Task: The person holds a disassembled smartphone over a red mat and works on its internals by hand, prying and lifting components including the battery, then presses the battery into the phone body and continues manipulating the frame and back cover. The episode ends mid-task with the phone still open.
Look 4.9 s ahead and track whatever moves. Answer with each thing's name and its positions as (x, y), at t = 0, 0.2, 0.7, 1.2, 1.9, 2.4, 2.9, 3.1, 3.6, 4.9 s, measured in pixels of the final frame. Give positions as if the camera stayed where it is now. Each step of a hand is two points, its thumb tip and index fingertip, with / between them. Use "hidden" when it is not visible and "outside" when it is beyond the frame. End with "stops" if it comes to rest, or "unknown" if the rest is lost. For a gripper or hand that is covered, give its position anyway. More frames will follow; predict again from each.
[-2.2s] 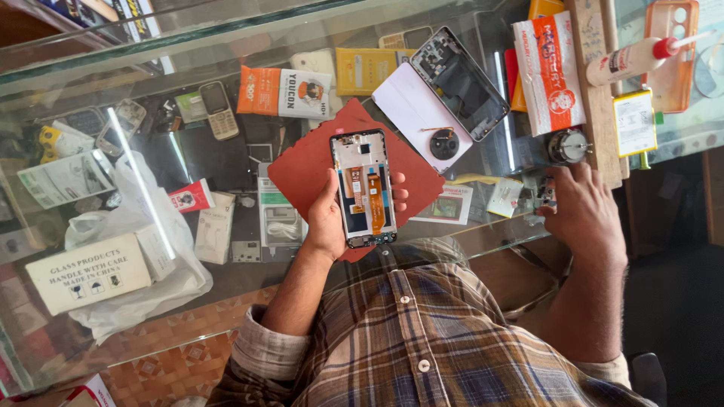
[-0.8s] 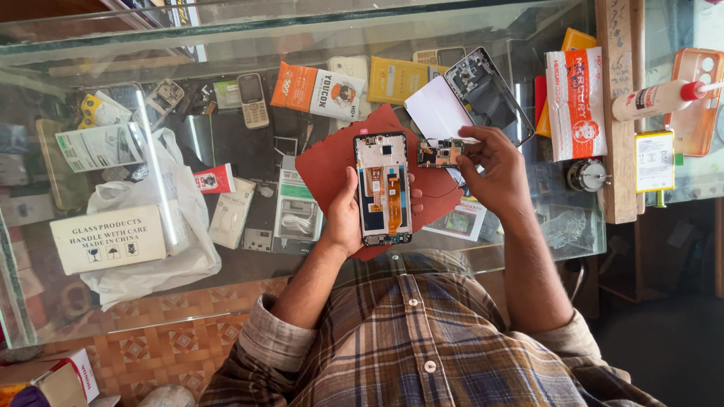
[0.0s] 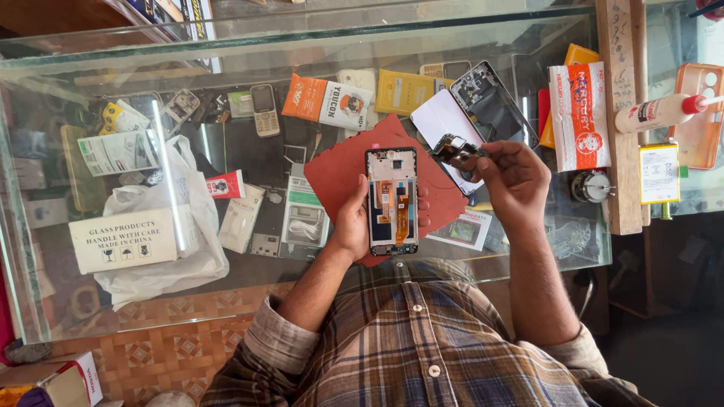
open smartphone body with orange flex cables: (393, 201) (397, 203) (398, 206) (398, 206) (402, 209) (405, 213) (407, 220) (410, 222) (412, 226) (399, 226)
small phone motherboard with cameras: (458, 151) (432, 160) (404, 169) (403, 172) (406, 177) (409, 181) (412, 188) (415, 191) (416, 191) (397, 188)
left hand: (358, 172)/(412, 180) (364, 175)/(419, 185) (365, 178)/(419, 186) (367, 178)/(416, 183) (387, 190)/(406, 182) (392, 194)/(410, 185) (390, 200)/(408, 184) (394, 202)/(416, 191) (391, 205)/(413, 198) (381, 204)/(396, 187)
right hand: (479, 161)/(484, 148) (456, 169)/(459, 153) (433, 173)/(431, 160) (427, 175)/(426, 162) (428, 176)/(431, 163) (431, 180)/(441, 167) (434, 187)/(439, 180) (440, 195)/(443, 189) (445, 197)/(449, 193) (435, 215)/(432, 197)

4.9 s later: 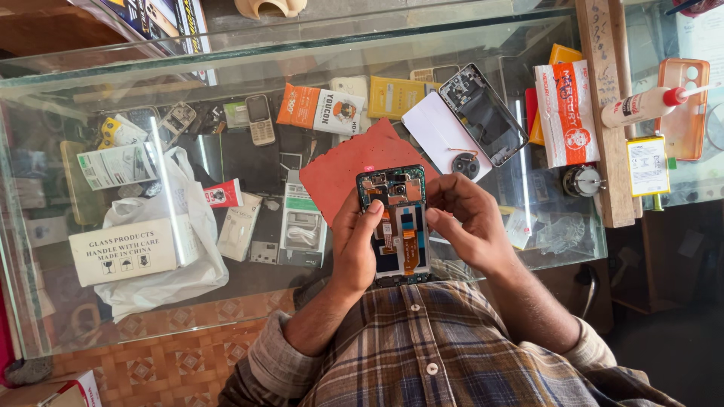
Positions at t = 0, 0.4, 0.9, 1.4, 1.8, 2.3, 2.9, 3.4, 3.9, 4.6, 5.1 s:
open smartphone body with orange flex cables: (395, 226) (408, 230) (425, 239) (431, 235) (436, 233) (442, 247) (436, 236) (410, 230) (413, 230) (425, 237) (417, 231)
small phone motherboard with cameras: (391, 189) (408, 191) (429, 210) (438, 223) (444, 228) (449, 247) (443, 233) (412, 199) (417, 203) (433, 233) (425, 219)
left hand: (375, 205)/(390, 187) (392, 218)/(395, 183) (418, 240)/(417, 195) (420, 248)/(419, 207) (419, 252)/(427, 212) (420, 263)/(432, 228) (419, 254)/(429, 215) (402, 229)/(396, 190) (420, 236)/(403, 184) (423, 246)/(416, 214) (420, 241)/(407, 202)
right hand: (430, 213)/(426, 196) (412, 235)/(427, 170) (428, 236)/(432, 193) (432, 241)/(441, 208) (432, 245)/(447, 218) (437, 259)/(450, 230) (427, 247)/(443, 221) (457, 266)/(434, 177) (432, 224)/(439, 174) (442, 239)/(449, 212) (433, 232)/(443, 206)

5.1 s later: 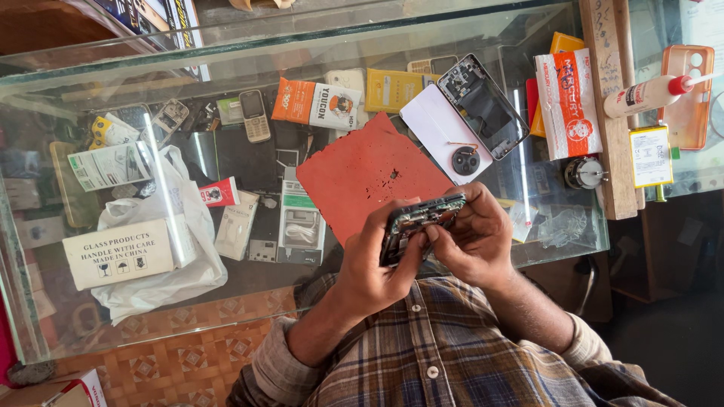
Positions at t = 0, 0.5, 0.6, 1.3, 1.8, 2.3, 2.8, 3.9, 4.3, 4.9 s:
open smartphone body with orange flex cables: (417, 228) (410, 227) (408, 226) (405, 218) (408, 219) (410, 221) (412, 228) (395, 225) stops
small phone motherboard with cameras: (425, 216) (415, 207) (412, 205) (408, 192) (411, 195) (413, 197) (415, 202) (394, 189) (402, 195) (394, 190)
left hand: (421, 238)/(407, 199) (414, 226)/(402, 193) (410, 223)/(400, 193) (407, 212)/(391, 176) (413, 214)/(400, 179) (406, 214)/(401, 187) (404, 217)/(409, 196) (382, 201)/(390, 187) (392, 210)/(393, 187) (381, 206)/(385, 184)
right hand: (434, 228)/(444, 202) (426, 221)/(435, 192) (425, 223)/(435, 181) (437, 193)/(446, 176) (440, 189)/(444, 179) (438, 191)/(446, 183) (434, 195)/(452, 187) (430, 209)/(427, 196) (433, 206)/(434, 197) (434, 206)/(427, 196)

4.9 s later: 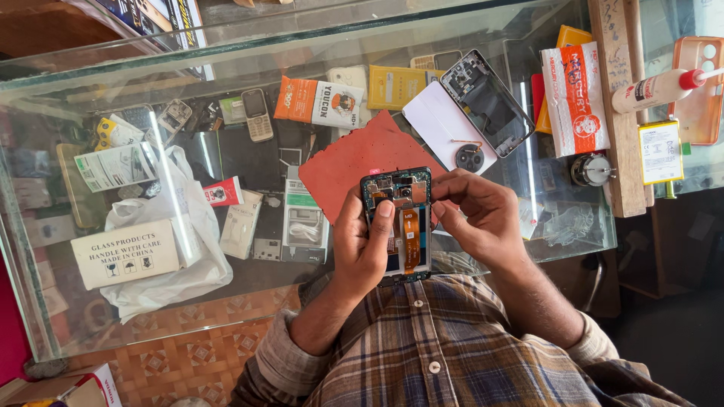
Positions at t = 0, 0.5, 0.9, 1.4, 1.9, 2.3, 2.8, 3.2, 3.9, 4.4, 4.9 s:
open smartphone body with orange flex cables: (398, 226) (396, 224) (385, 218) (393, 214) (403, 214) (381, 209) (387, 210) (410, 229) (411, 240) (405, 232) (403, 216)
small phone motherboard with cameras: (397, 190) (393, 187) (368, 176) (367, 183) (368, 194) (340, 194) (342, 201) (368, 218) (362, 225) (357, 218) (355, 228)
left hand: (384, 206)/(388, 184) (383, 202)/(389, 188) (361, 194)/(357, 174) (369, 197)/(366, 183) (372, 210)/(357, 184) (345, 199)/(330, 173) (352, 207)/(329, 170) (380, 228)/(354, 185) (383, 216)/(385, 213) (375, 208)/(376, 204) (360, 203)/(362, 199)
right hand: (437, 206)/(430, 196) (435, 202)/(431, 192) (425, 221)/(421, 191) (423, 203)/(419, 184) (431, 202)/(428, 190) (439, 199)/(428, 178) (441, 188)/(434, 185) (422, 207)/(415, 182) (413, 218)/(414, 209) (425, 217)/(421, 207) (448, 198)/(450, 157)

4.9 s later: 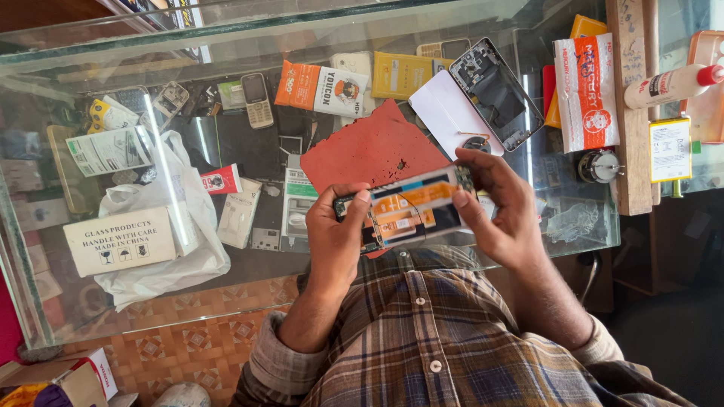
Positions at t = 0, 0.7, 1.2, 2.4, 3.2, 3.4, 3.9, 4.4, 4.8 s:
open smartphone body with orange flex cables: (407, 209) (439, 222) (433, 238) (415, 259) (415, 262) stops
small phone motherboard with cameras: (358, 220) (410, 265) (404, 282) (394, 300) (392, 305) stops
left hand: (363, 195)/(365, 190) (397, 221)/(398, 218) (406, 219)/(400, 216) (407, 221)/(397, 218) (403, 220)/(401, 223) (404, 219)/(404, 221) (408, 227)/(397, 233) stops
right hand: (454, 192)/(457, 150) (462, 179)/(447, 148) (455, 209)/(437, 168) (433, 218)/(441, 212) (438, 232)/(429, 224) (439, 231)/(428, 222) (438, 238)/(440, 208) (434, 225)/(441, 224) (433, 224)/(444, 220)

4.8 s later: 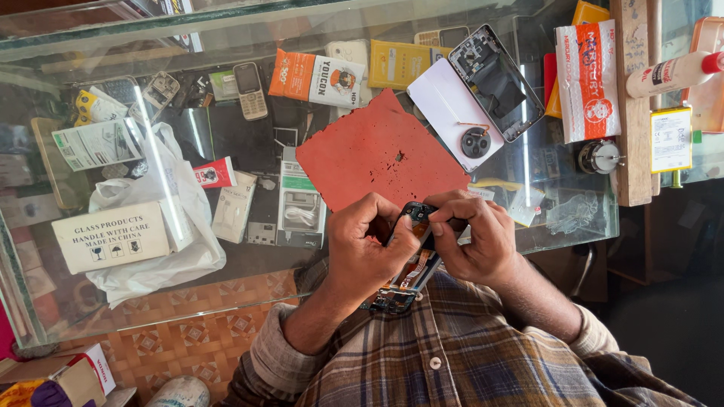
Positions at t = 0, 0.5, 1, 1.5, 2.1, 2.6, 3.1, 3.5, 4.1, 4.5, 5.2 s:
open smartphone body with orange flex cables: (412, 259) (414, 260) (412, 263) (432, 253) (431, 257) (433, 262) (434, 261) (433, 261) (435, 262) (435, 261) (419, 200)
left hand: (407, 221)/(397, 227) (412, 223)/(401, 229) (421, 227)/(399, 233) (425, 250)/(401, 252) (436, 258)/(415, 252) (440, 265)/(419, 254) (441, 265)/(418, 252) (441, 265)/(419, 251) (442, 267)/(419, 253) (440, 266)/(418, 252) (404, 200)/(393, 191)
right hand: (433, 217)/(444, 213) (430, 219)/(446, 216) (434, 224)/(448, 213) (453, 248)/(450, 228) (455, 251)/(453, 233) (459, 254)/(455, 239) (456, 254)/(456, 238) (458, 256)/(454, 240) (455, 256)/(456, 241) (458, 257)/(455, 242) (430, 192)/(425, 177)

